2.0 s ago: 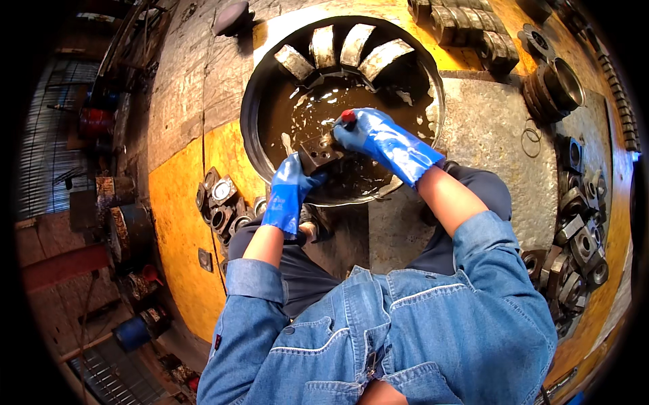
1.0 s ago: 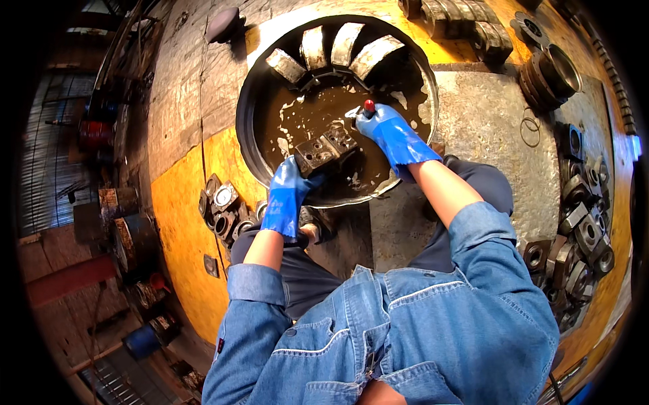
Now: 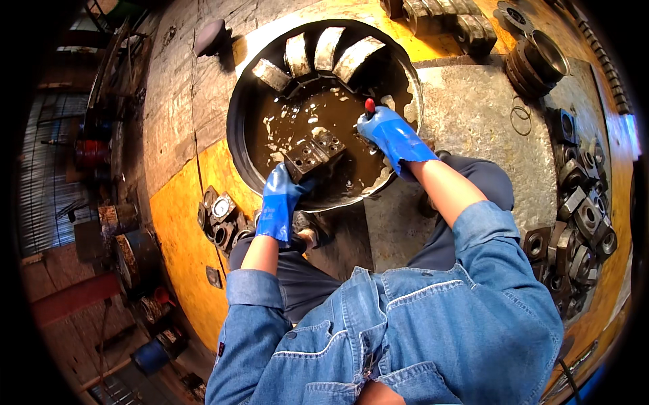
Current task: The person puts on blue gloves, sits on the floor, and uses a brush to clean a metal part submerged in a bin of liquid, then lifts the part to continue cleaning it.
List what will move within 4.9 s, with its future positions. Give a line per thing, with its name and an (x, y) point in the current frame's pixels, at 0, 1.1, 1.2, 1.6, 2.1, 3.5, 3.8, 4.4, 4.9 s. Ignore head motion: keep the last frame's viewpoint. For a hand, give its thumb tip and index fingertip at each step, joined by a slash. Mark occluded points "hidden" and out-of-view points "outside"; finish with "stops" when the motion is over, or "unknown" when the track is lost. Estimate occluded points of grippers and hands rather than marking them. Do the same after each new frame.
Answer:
dark metal bearing housing block: (313, 155) (322, 151) (326, 146) (328, 128) (326, 153) (324, 183) (317, 193) (325, 186) (320, 192)
brush with red-tipped handle: (369, 112) (370, 115) (372, 106) (358, 90) stops
left hand: (312, 182)/(290, 170) (322, 175)/(303, 156) (336, 166)/(315, 151) (338, 163)/(328, 158) (318, 160)/(321, 171) (304, 162)/(306, 139) (297, 168)/(305, 144) (312, 168)/(313, 141) (298, 156)/(315, 138)
right hand: (362, 123)/(365, 131) (361, 120)/(370, 117) (364, 107)/(372, 100) (349, 130)/(351, 125) (353, 181)/(330, 184) (293, 182)/(313, 182) (290, 197)/(309, 185) (299, 183)/(315, 174) (289, 206)/(306, 185)

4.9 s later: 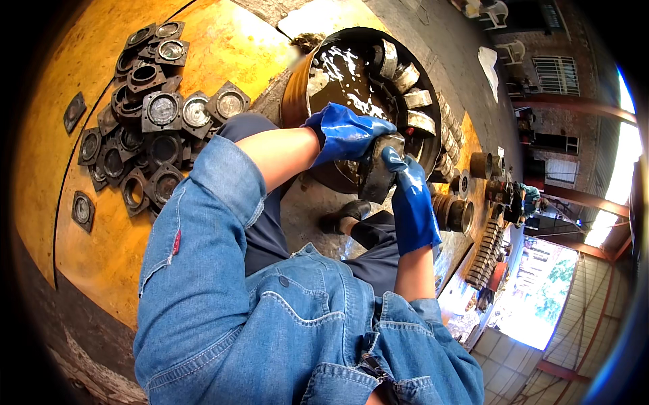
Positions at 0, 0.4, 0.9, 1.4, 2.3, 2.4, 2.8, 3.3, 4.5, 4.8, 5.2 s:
left hand: (389, 132)/(397, 135) (387, 127)/(394, 133) (379, 139)/(390, 131) (385, 138)/(392, 134) (391, 128)/(398, 138) (389, 129)/(396, 135) (392, 139)/(399, 141) (384, 146)/(396, 137) (387, 139)/(393, 144) (383, 141)/(390, 141) (390, 132)/(397, 140)

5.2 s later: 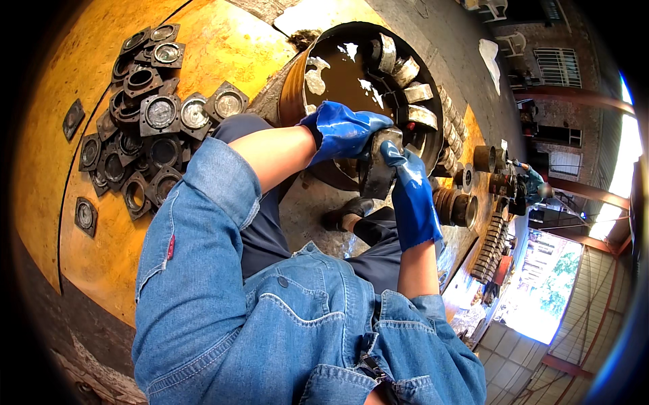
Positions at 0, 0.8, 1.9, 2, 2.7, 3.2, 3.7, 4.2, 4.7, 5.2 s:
dark metal bearing housing block: (379, 164) (380, 164) (380, 164) (380, 164) (379, 164) (379, 164) (379, 164) (379, 163) (379, 166) (391, 139)
left hand: (391, 129)/(399, 137) (391, 132)/(399, 135) (388, 142)/(398, 135) (385, 148)/(398, 133) (386, 141)/(398, 136) (380, 145)/(395, 131) (388, 144)/(398, 132) (376, 143)/(393, 129) (377, 145)/(391, 134) (371, 114)/(373, 127)
right hand: (396, 149)/(387, 149) (395, 151)/(392, 150) (397, 150)/(391, 149) (396, 150)/(391, 149) (393, 149)/(389, 150) (392, 146)/(385, 150) (392, 146)/(385, 153) (395, 145)/(387, 150) (394, 152)/(388, 156) (394, 162)/(391, 149)

